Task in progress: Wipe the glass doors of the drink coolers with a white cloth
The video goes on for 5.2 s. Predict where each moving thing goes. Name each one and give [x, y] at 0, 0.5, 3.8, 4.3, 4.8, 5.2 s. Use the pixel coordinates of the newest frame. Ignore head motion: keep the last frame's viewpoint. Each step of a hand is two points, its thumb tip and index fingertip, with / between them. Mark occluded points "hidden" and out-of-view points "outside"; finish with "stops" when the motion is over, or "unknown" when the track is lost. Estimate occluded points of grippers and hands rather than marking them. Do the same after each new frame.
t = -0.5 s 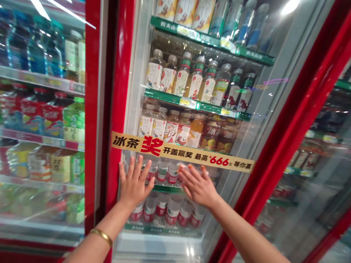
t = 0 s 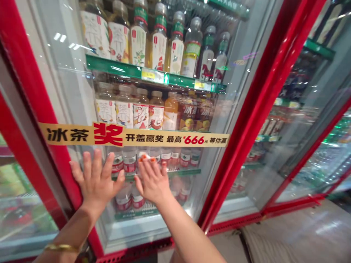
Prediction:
white cloth: [146, 161] [159, 179] outside [81, 112] [82, 127] [76, 136]
left hand: [124, 171]/[113, 158] [123, 172]/[113, 158] [21, 185]/[55, 146] [87, 122]/[52, 86] [117, 143]/[101, 110] [115, 153]/[86, 120]
right hand: [143, 178]/[146, 160] [147, 190]/[156, 174] [182, 167]/[178, 155] [177, 142]/[180, 123] stops

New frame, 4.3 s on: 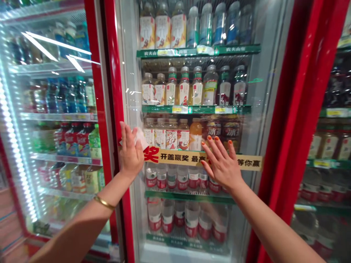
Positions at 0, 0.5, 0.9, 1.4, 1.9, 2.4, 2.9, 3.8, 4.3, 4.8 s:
white cloth: [138, 139] [137, 148] [133, 154] [145, 160] [136, 160] [148, 150] [142, 168] [147, 179] [167, 171] [190, 179]
left hand: [140, 144]/[128, 126] [155, 159]/[147, 136] [153, 167]/[139, 143] [160, 169]/[147, 147] [151, 162]/[135, 145] [158, 156]/[145, 134] [156, 173]/[140, 155] [162, 186]/[145, 171] [182, 183]/[164, 162] [203, 196]/[194, 170]
right hand: [201, 161]/[202, 144] [202, 160]/[202, 144] [202, 160]/[203, 144] [202, 161]/[204, 144] [200, 163]/[204, 143] [201, 164]/[204, 145] [204, 170]/[202, 155] [211, 187]/[214, 175] stops

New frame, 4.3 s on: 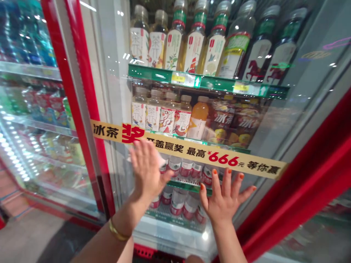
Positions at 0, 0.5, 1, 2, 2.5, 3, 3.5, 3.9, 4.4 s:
white cloth: [153, 160] [181, 173] [175, 178] [181, 172] [172, 173] [176, 176] [171, 181] [171, 184] [148, 182]
left hand: [170, 175]/[150, 149] [194, 195]/[188, 164] [188, 190]/[184, 166] [194, 193]/[191, 166] [189, 188]/[186, 164] [190, 189]/[194, 170] [185, 189]/[185, 170] [183, 191]/[185, 176] [163, 186]/[158, 170]
right hand: [204, 182]/[215, 171] [203, 183]/[215, 172] [205, 183]/[214, 171] [205, 184]/[216, 173] [205, 183]/[214, 173] [217, 190]/[237, 182] stops

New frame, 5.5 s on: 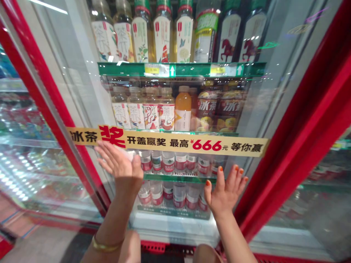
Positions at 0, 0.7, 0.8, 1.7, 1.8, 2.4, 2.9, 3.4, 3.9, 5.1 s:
white cloth: [125, 156] [152, 142] [179, 161] [176, 154] [177, 156] [237, 178] [240, 167] [226, 144] [202, 141] [182, 98]
left hand: [140, 158]/[108, 145] [178, 151]/[146, 122] [203, 179]/[190, 149] [155, 196]/[148, 150] [159, 186]/[141, 155] [143, 163]/[130, 145] [145, 164]/[131, 146] [143, 161]/[133, 146] [143, 161]/[132, 146] [127, 137]/[104, 114]
right hand: [208, 180]/[221, 170] [209, 179]/[220, 170] [209, 180]/[221, 170] [158, 183]/[160, 157] [162, 180]/[163, 158] [213, 185]/[232, 169] [204, 170]/[230, 160] [191, 157]/[209, 139] [175, 160]/[181, 137] [152, 130]/[154, 94]

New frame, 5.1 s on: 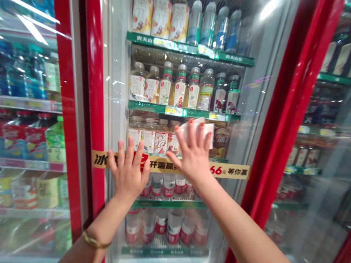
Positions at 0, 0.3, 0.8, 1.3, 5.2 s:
white cloth: [197, 134] [211, 121] [154, 74] [132, 114] [232, 177]
left hand: [147, 161]/[139, 142] [140, 159]/[130, 140] [141, 166]/[112, 144] [140, 166]/[115, 148] unknown
right hand: [169, 156]/[178, 130] [178, 138]/[188, 115] [132, 110]/[125, 87] [121, 135]/[108, 120] [205, 184]/[217, 169]

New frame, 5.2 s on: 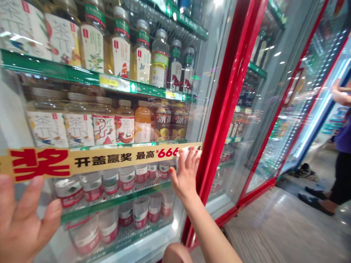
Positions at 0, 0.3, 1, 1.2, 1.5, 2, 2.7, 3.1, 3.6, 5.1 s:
white cloth: [188, 155] [171, 158] [43, 180] [48, 114] [93, 121] [192, 153] [115, 220] [115, 211] [55, 228] [145, 165]
right hand: [164, 167]/[175, 150] [150, 174]/[150, 156] [37, 222]/[0, 200] [6, 181]/outside [60, 167]/[35, 135] [171, 166]/[186, 151] [95, 257]/[91, 236] [105, 238]/[98, 218] outside [132, 193]/[130, 167]

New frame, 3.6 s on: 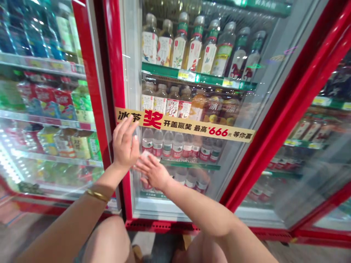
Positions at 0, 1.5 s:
white cloth: [145, 159] [197, 137]
left hand: [135, 137]/[137, 121] [159, 140]/[161, 127]
right hand: [139, 176]/[131, 165] [186, 153]/[188, 134]

